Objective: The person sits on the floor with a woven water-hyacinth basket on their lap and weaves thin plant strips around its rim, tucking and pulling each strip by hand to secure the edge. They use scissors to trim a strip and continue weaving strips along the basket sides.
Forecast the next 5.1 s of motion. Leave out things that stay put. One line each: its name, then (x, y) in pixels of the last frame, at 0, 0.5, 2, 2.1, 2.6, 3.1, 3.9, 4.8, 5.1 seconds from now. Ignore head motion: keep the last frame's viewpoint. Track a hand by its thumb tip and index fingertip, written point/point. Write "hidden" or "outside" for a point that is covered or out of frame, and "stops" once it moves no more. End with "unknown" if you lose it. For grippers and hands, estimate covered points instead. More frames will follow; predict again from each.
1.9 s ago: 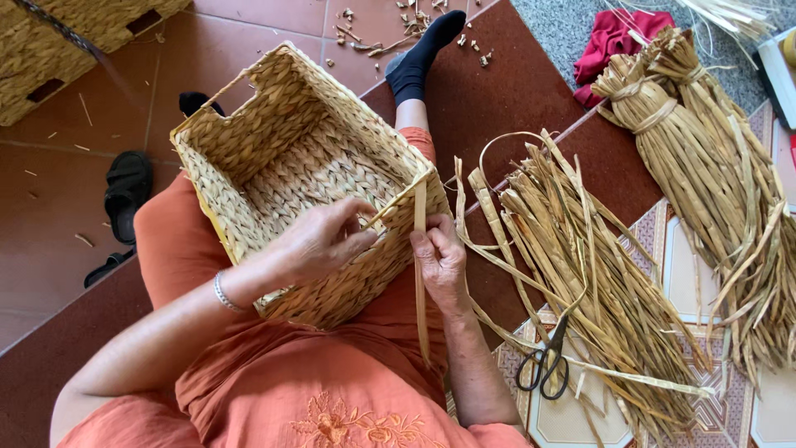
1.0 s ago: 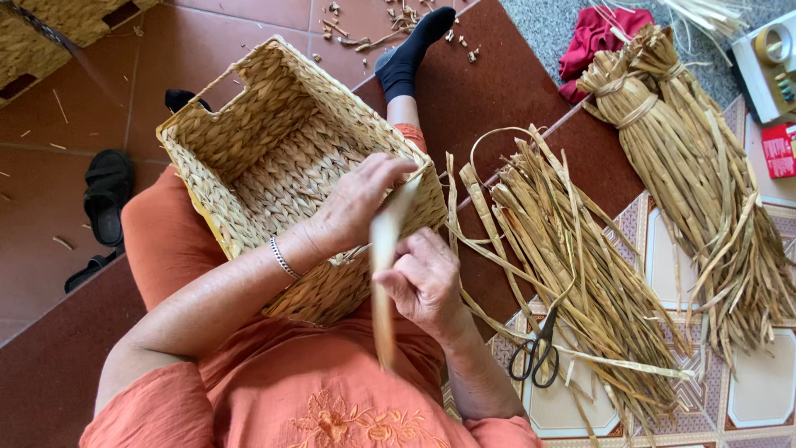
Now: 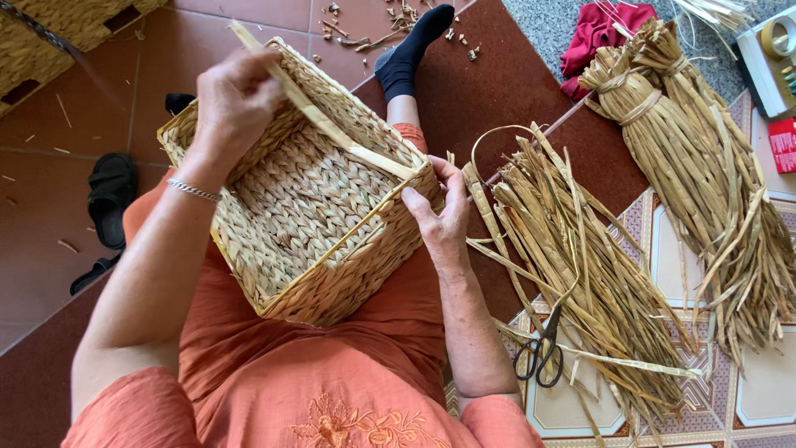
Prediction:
flat pale weaving strip: (317, 116) (331, 114) (371, 126) (375, 123) (394, 146) (419, 246) (410, 243) (422, 266) (410, 275)
left hand: (278, 74)/(261, 24) (353, 142)/(362, 156) (403, 185)/(404, 173) (407, 184)/(400, 177) (403, 176)/(409, 174) (398, 184)/(405, 177) (402, 194)/(389, 192) (401, 200)/(398, 187) (399, 209)/(390, 194)
right hand: (409, 193)/(429, 158) (408, 193)/(431, 161) (401, 200)/(418, 190) (402, 200)/(417, 189) (423, 215)/(429, 218) (452, 322)/(455, 324) (420, 267)/(418, 249) (426, 267)/(423, 293) (421, 291)/(413, 304)

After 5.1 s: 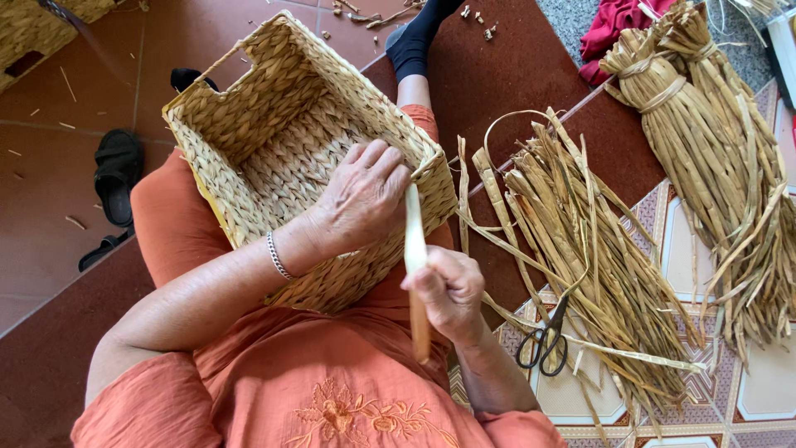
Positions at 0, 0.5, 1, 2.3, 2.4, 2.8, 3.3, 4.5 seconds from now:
flat pale weaving strip: (417, 261) (345, 127) (339, 113) (360, 109) (359, 110) (365, 112) (364, 114) (356, 142)
left hand: (407, 195)/(399, 178) (391, 154)/(394, 168) (336, 85)/(325, 52) (399, 184)/(400, 175) (398, 182)/(398, 176) (398, 186)/(401, 182) (398, 188)/(404, 172) (399, 184)/(400, 167)
right hand: (428, 278)/(418, 291) (419, 184)/(445, 140) (410, 194)/(448, 143) (427, 200)/(432, 187) (419, 200)/(425, 192) (409, 198)/(426, 196) (409, 196)/(426, 196) (403, 201)/(417, 195)

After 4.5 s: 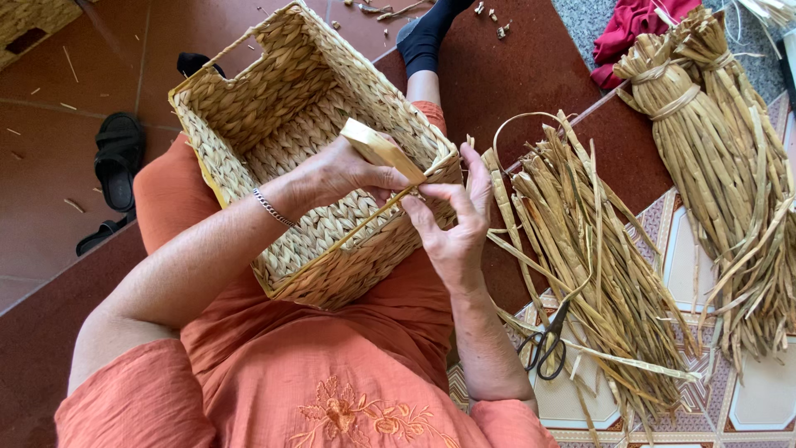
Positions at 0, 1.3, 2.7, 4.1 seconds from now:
flat pale weaving strip: (363, 137) (412, 232) (420, 285) (346, 118)
left hand: (405, 181)/(406, 164) (394, 199)/(387, 201) (397, 203)/(400, 185) (346, 112)/(321, 40)
right hand: (408, 198)/(423, 193) (443, 260)/(435, 234) (424, 260)/(417, 279) (408, 202)/(451, 149)

